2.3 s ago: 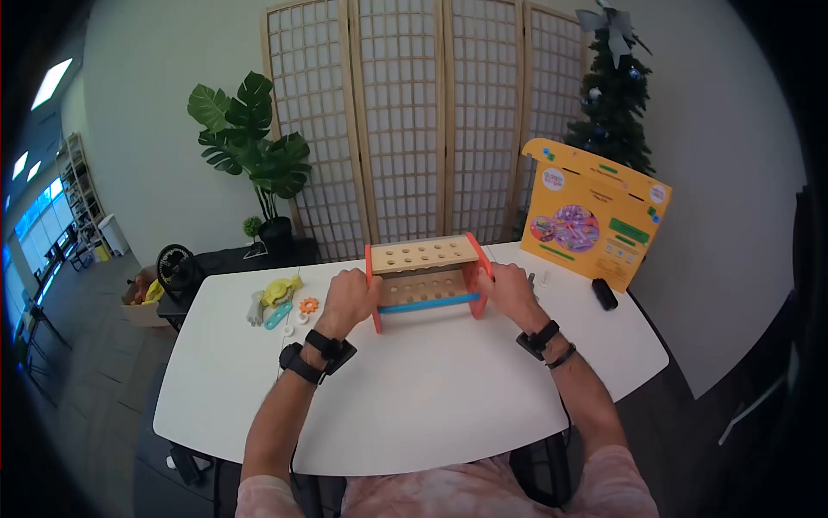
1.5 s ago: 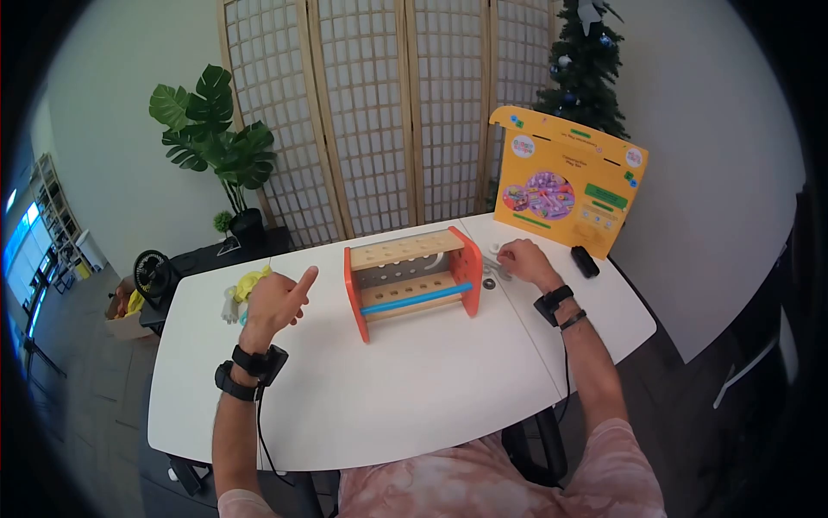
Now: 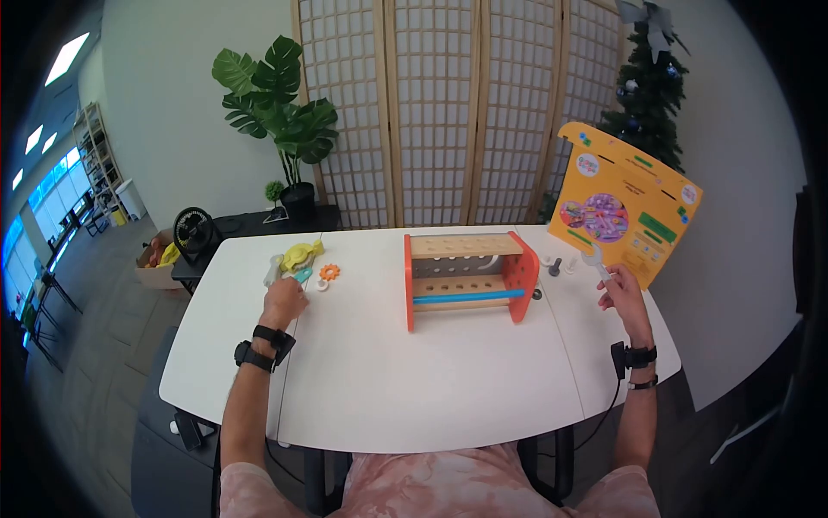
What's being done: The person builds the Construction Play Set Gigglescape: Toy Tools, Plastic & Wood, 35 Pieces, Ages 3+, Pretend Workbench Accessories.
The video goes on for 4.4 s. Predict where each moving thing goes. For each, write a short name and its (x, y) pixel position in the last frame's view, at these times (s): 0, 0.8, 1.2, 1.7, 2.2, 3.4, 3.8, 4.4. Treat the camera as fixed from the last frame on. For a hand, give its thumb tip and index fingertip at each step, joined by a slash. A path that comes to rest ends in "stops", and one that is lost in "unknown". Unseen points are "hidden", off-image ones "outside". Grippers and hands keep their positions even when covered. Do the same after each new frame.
gray toy wrench: (599, 265) (465, 313) (451, 323) (451, 326) (444, 346) (447, 343) (444, 329) (433, 306)
white toy nut: hidden (403, 308) (416, 317) (420, 317) (420, 317) (432, 323) (434, 310) (424, 285)
white toy bolt: (322, 285) (322, 285) (322, 285) (322, 285) (322, 285) (326, 284) (371, 285) (397, 283)
left hand: (302, 301)/(299, 295) (387, 308)/(388, 304) (397, 323)/(401, 319) (402, 327)/(405, 326) (417, 323)/(412, 298) (337, 286)/(328, 282) (370, 293)/(369, 280) (394, 287)/(400, 275)
right hand: (607, 278)/(606, 272) (483, 323)/(479, 309) (471, 332)/(461, 314) (469, 336)/(459, 317) (456, 356)/(439, 345) (458, 351)/(451, 347) (444, 330)/(441, 326) (432, 311)/(432, 307)

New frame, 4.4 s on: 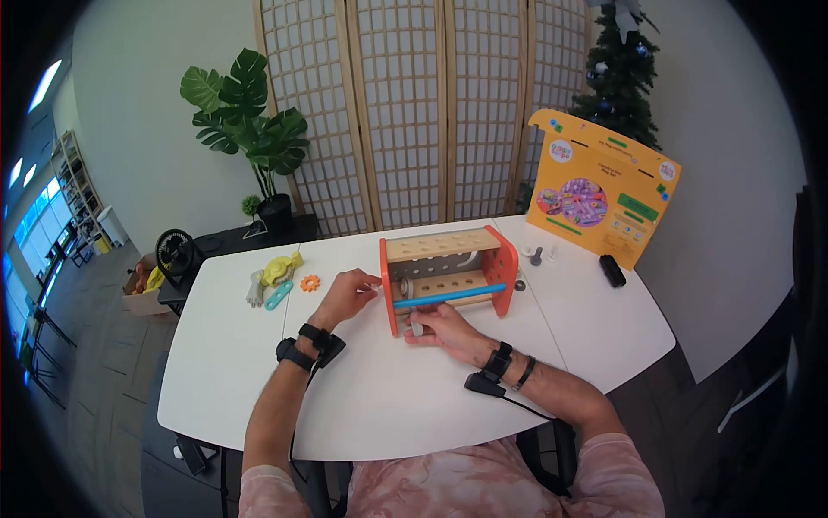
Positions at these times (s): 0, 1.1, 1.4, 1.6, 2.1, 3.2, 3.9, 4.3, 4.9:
gray toy wrench: (411, 310) (402, 296) stops
left hand: (375, 292)/(380, 279) (379, 286)/(380, 268) (381, 286)/(380, 269) (377, 286)/(379, 268) (373, 283)/(375, 264) (378, 286)/(378, 270) (377, 274)/(380, 269) (374, 269)/(379, 274) (380, 281)/(381, 281)
right hand: (413, 313)/(414, 309) (402, 312)/(398, 302) stops

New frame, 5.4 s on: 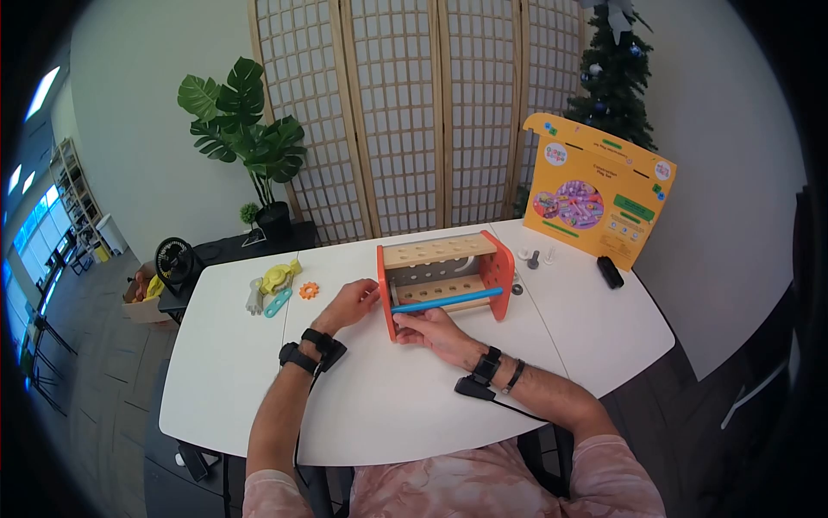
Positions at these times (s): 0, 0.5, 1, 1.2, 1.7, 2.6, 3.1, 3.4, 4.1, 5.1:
wooden toy workbench with red sides: (444, 281) (444, 281) (441, 280) (415, 280) stops
gray toy wrench: (396, 303) (396, 302) (396, 315) (399, 336) (412, 368) (421, 318) (401, 312) (405, 314) (402, 326) (420, 339)
dark gray toy nut: (516, 290) (516, 290) (516, 290) (516, 290) (516, 290) (516, 290) (516, 290) (515, 291) (520, 284) (435, 304)
left hand: (379, 290)/(380, 289) (379, 290)/(380, 286) (368, 279)/(369, 269) (353, 269)/(351, 260) (388, 307)/(382, 275) (415, 336)/(417, 327) (400, 330)/(396, 323) (401, 334)/(395, 326) (392, 326)/(413, 331) (418, 352)/(434, 338)
right hand: (398, 313)/(393, 313) (400, 314)/(393, 314) (400, 325)/(391, 318) (411, 347)/(400, 332) (431, 372)/(420, 374) (432, 338)/(415, 338) (518, 293)/(517, 294) (521, 297)/(518, 296) (521, 285)/(518, 279) (450, 319)/(439, 297)

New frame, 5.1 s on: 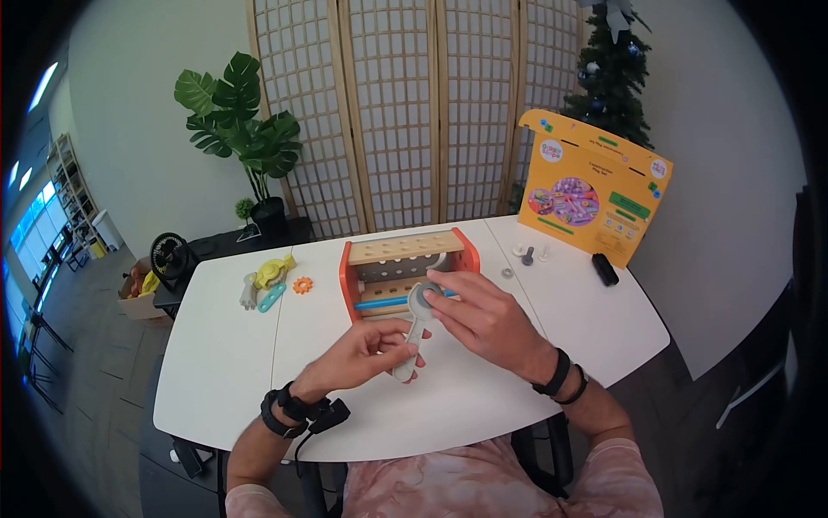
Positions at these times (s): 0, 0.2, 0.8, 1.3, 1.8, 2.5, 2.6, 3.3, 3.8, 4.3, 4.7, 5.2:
gray toy wrench: (414, 333) (415, 333) (404, 322) (407, 320) (418, 307) (420, 284) (421, 284) (426, 281) (427, 278) stops
dark gray toy nut: (428, 297) (431, 297) (408, 287) (407, 287) (418, 278) (414, 260) (415, 259) (419, 258) hidden hidden hidden hidden
dark gray toy bolt: (528, 258) (528, 258) (528, 258) (527, 253) (490, 213) (421, 214) (420, 219) (417, 229) (416, 233) stops
left hand: (412, 346)/(427, 332) (412, 346)/(428, 335) (405, 337)/(417, 320) (407, 338)/(418, 321) (418, 318)/(429, 306) (421, 287)/(424, 289) (421, 287)/(429, 285) (427, 282)/(428, 280) (427, 277)/(428, 275) stops
right hand: (443, 313)/(433, 291) (454, 302)/(444, 278) (527, 256)/(538, 249) (520, 258)/(532, 255) (490, 223)/(491, 215) (436, 208)/(433, 199) (433, 211)/(428, 201) (421, 220)/(418, 215) (419, 224)/(417, 220) (420, 230)/(416, 225) (418, 233)/(416, 226) (411, 230)/(424, 227)

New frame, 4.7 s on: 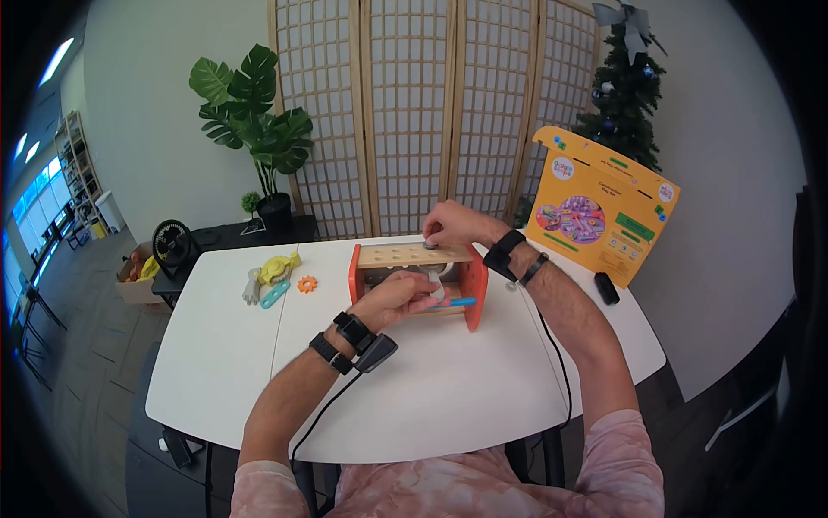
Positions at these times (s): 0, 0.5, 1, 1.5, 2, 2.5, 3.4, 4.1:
right hand: (429, 241)/(426, 233) (421, 237)/(434, 235) (421, 237)/(432, 237) (418, 235)/(432, 231) (421, 235)/(438, 234) (419, 236)/(435, 238) (418, 227)/(436, 233) (417, 234)/(434, 237)

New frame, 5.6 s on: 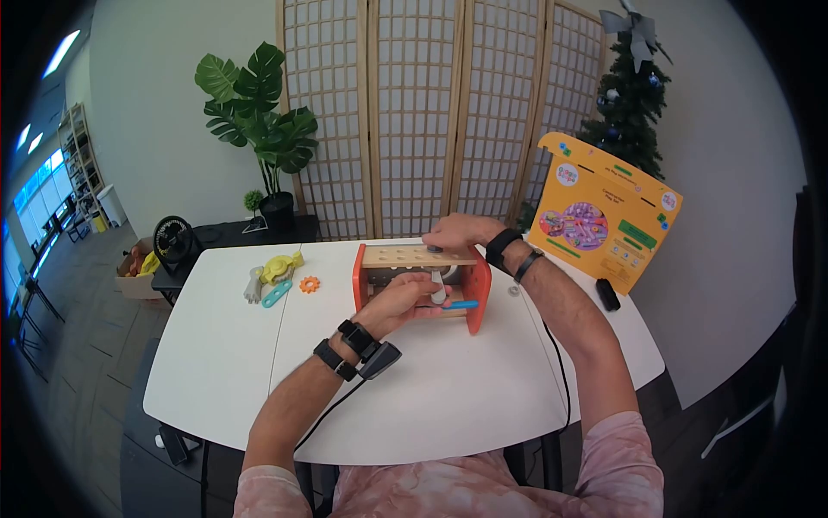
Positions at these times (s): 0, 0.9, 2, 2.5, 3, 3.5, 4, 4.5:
gray toy wrench: (437, 285) (437, 284) (437, 284) (438, 284) (437, 292) (441, 335) (508, 279) (547, 301)
left hand: (440, 281)/(443, 279) (440, 282)/(445, 280) (439, 281)/(445, 280) (440, 282)/(445, 279) (440, 296)/(442, 291) (446, 350)/(458, 337) (430, 327)/(435, 312) (353, 275)/(355, 269)
right hand: (421, 237)/(441, 245) (420, 240)/(441, 244) (424, 245)/(439, 246) (427, 245)/(438, 246) (431, 241)/(450, 243) (469, 364)/(450, 347) (512, 320)/(504, 307) (559, 315)/(565, 310)

